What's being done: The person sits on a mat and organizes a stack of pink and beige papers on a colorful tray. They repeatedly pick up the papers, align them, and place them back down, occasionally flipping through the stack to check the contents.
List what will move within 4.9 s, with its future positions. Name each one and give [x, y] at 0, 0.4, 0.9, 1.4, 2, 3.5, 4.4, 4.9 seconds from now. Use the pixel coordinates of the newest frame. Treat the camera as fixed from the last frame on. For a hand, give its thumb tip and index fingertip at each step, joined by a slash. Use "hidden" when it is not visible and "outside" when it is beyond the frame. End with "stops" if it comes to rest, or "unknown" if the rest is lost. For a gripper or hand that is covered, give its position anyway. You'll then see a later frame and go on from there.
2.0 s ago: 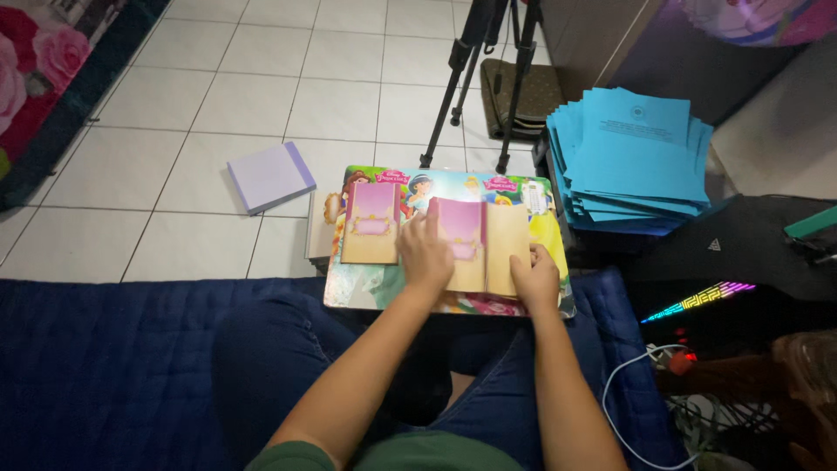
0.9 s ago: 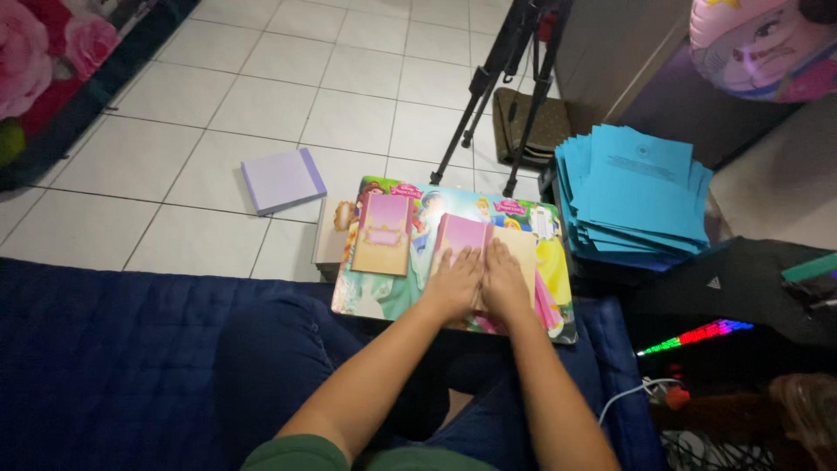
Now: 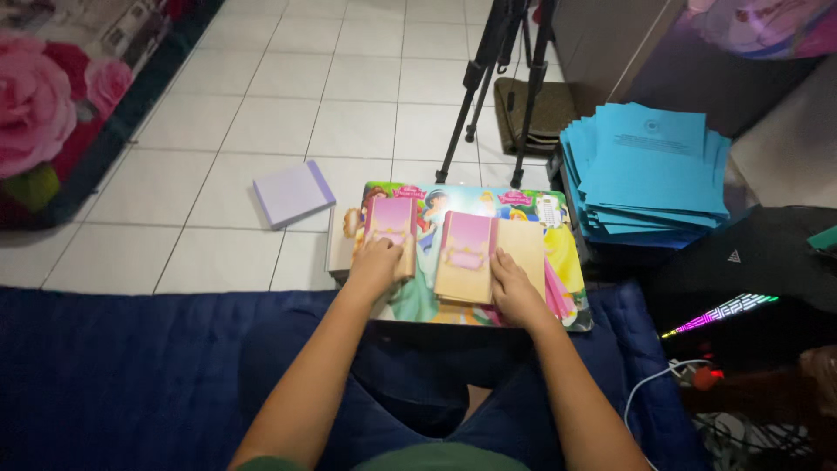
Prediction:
pink and beige folded card: [390, 235] [390, 235] [386, 232] [385, 237] [481, 268] [444, 257] [454, 259] [454, 259]
left hand: [406, 269]/[400, 256] [391, 261]/[394, 250] [411, 278]/[406, 240] [397, 259]/[401, 247] [473, 263]/[464, 261] [490, 271]/[493, 256] [426, 247]/[424, 243] [407, 280]/[407, 259]
right hand: [494, 282]/[490, 256] [496, 287]/[490, 256] [496, 288]/[490, 256] [493, 283]/[491, 256] [489, 297]/[488, 266] [493, 282]/[491, 258] [491, 288]/[486, 278] [495, 287]/[488, 273]

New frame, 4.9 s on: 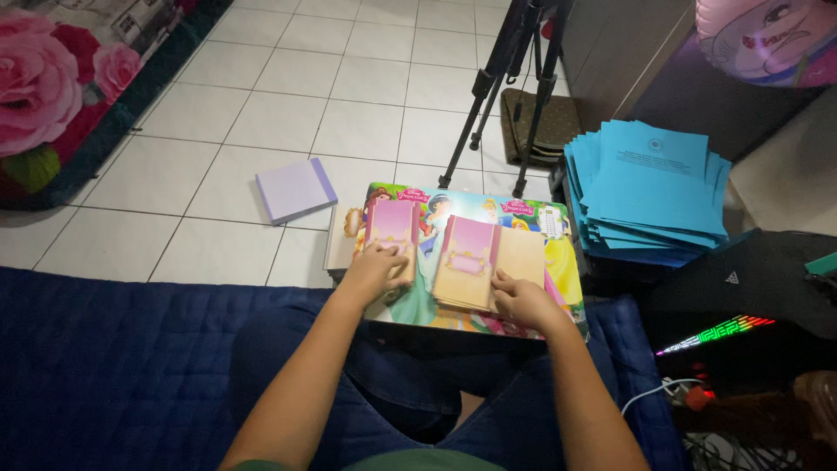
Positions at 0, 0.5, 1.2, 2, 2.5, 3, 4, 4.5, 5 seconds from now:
pink and beige folded card: [391, 241] [497, 257] [499, 261] [491, 265] [489, 260] [491, 267] stops
left hand: [408, 283]/[409, 263] [500, 320]/[500, 306] [475, 259]/[468, 261] [500, 292]/[500, 263] [491, 281]/[493, 260] [487, 280]/[489, 255] [420, 264]/[387, 244] [417, 268]/[390, 255] [400, 273]/[389, 271]
right hand: [496, 294]/[489, 280] [505, 255]/[477, 252] [517, 281]/[528, 256] [531, 281]/[541, 265] [501, 264]/[501, 240] [489, 305]/[497, 278] [487, 293]/[505, 276] stops

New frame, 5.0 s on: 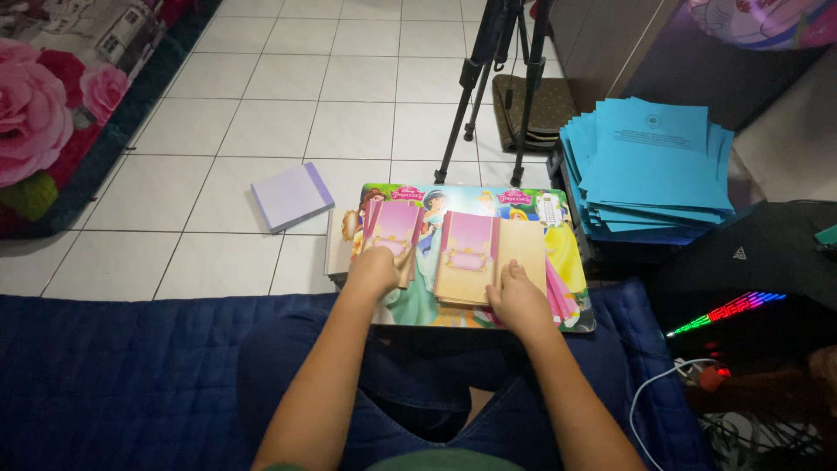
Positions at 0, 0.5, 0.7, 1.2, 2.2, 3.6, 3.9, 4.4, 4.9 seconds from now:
pink and beige folded card: [390, 242] [496, 268] [498, 271] [503, 249] [484, 257] [464, 259] stops
pink and beige folded card: hidden [387, 243] [387, 243] [387, 243] [387, 243] [387, 253] [385, 256] [496, 264] [505, 275]
left hand: [399, 272]/[389, 271] [480, 280]/[473, 266] [483, 268]/[472, 264] [458, 232]/[453, 232] [493, 274]/[497, 254] [411, 288]/[381, 273] [408, 295]/[385, 277] [519, 334]/[521, 306] [480, 258]/[480, 266]
right hand: [488, 287]/[507, 267] [503, 286]/[503, 268] [503, 291]/[500, 264] [543, 271]/[568, 243] [492, 288]/[495, 263] [485, 300]/[500, 275] [484, 302]/[500, 277] [505, 285]/[511, 249] [538, 263]/[497, 252]

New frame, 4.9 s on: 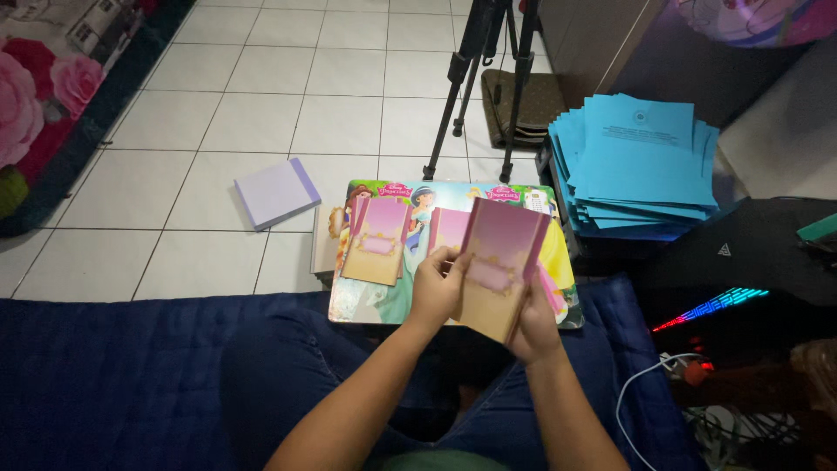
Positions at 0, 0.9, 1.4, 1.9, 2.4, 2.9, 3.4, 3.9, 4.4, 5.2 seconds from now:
pink and beige folded card: [494, 270] [480, 257] [481, 255] [479, 255] [477, 254] [480, 257] [480, 257] [480, 257] [480, 257] hidden
pink and beige folded card: [377, 241] [377, 241] [377, 241] [377, 241] [377, 241] [377, 241] [377, 240] [375, 245] [474, 266] [491, 243]
left hand: [470, 253]/[469, 261] [493, 278]/[488, 241] [491, 275]/[490, 245] [488, 276]/[488, 253] [479, 270]/[480, 244] [455, 260]/[461, 240] [396, 263]/[371, 256] [395, 266]/[396, 272] [483, 284]/[479, 274] [443, 237]/[438, 246]
right hand: [527, 256]/[486, 246] [505, 269]/[523, 244] [509, 268]/[528, 244] [513, 274]/[540, 248] [482, 236]/[485, 213] [489, 301]/[486, 284] [493, 295]/[491, 281] [488, 295]/[487, 289] [518, 264]/[493, 259] [530, 255]/[531, 252]

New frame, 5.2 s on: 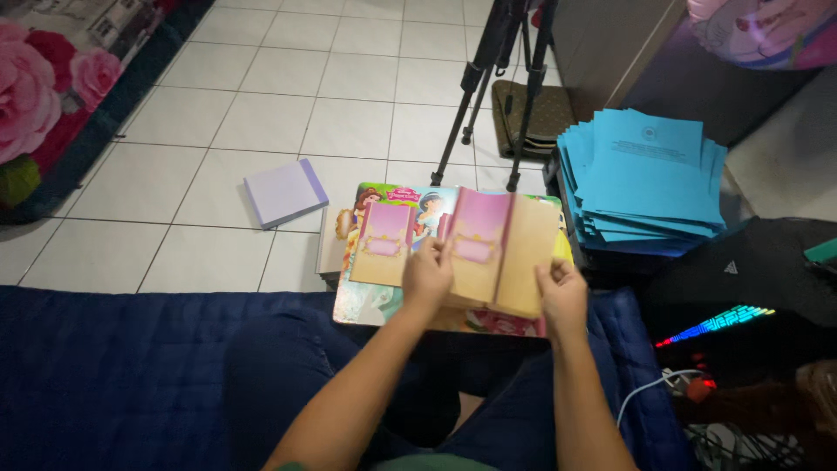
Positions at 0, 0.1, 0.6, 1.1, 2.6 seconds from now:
pink and beige folded card: [498, 251] [495, 251] [485, 264] [483, 261] [486, 275]
pink and beige folded card: [383, 243] [383, 243] [383, 243] [383, 243] [456, 233]
left hand: [451, 243]/[445, 252] [448, 246]/[440, 255] [493, 289]/[492, 263] [483, 286]/[487, 259] [430, 248]/[423, 239]
right hand: [536, 264]/[537, 262] [539, 263]/[544, 260] [527, 276]/[540, 261] [489, 247]/[494, 228] [503, 268]/[504, 248]

